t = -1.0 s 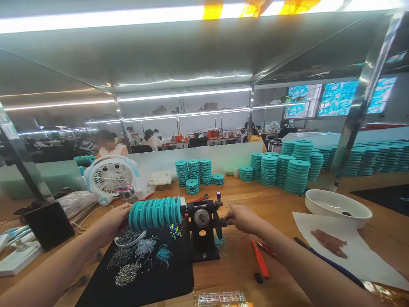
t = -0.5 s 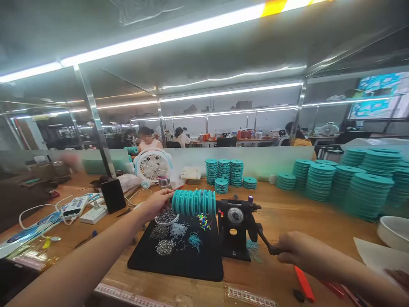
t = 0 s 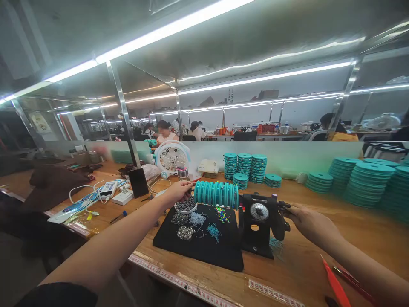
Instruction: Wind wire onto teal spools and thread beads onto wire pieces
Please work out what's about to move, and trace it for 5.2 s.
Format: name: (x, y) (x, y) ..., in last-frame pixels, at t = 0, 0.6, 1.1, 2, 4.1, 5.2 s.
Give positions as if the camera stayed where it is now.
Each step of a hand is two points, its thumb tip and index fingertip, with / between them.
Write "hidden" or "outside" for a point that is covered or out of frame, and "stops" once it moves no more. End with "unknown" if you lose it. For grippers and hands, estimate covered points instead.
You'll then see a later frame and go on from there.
stack of teal spools: (216, 194) (214, 194) (213, 192) (209, 190) (278, 147) (371, 206)
pair of teal spools: hidden hidden hidden hidden (238, 168) (356, 244)
left hand: (196, 183)/(196, 187) (177, 219)/(173, 223) (194, 191)/(199, 176) (193, 187)/(197, 176) (287, 150)/(287, 156) (396, 222)/(372, 221)
right hand: (289, 209)/(283, 212) (273, 188)/(272, 181) (237, 208)/(227, 178) (234, 204)/(225, 178) (316, 139)/(299, 121) (353, 188)/(366, 182)

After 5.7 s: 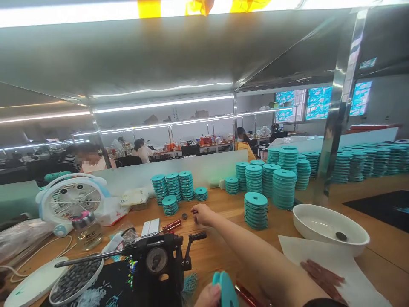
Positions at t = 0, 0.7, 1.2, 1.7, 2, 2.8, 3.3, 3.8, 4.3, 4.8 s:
small purple stamp: (222, 220) (273, 227) (273, 207) (272, 190) (257, 191) (258, 190) (257, 196) (271, 197) (265, 197) (270, 202)
short stack of teal spools: hidden hidden hidden hidden hidden (253, 179) (248, 178) (259, 186) (237, 194) (239, 192)
right hand: (187, 212)/(189, 209) (274, 229)/(266, 225) (254, 246)/(244, 236) (272, 190)/(264, 182) (257, 188)/(249, 183) (262, 186)/(255, 181) (258, 194)/(251, 190) (271, 193)/(264, 188) (267, 194)/(261, 189) (271, 197)/(264, 192)

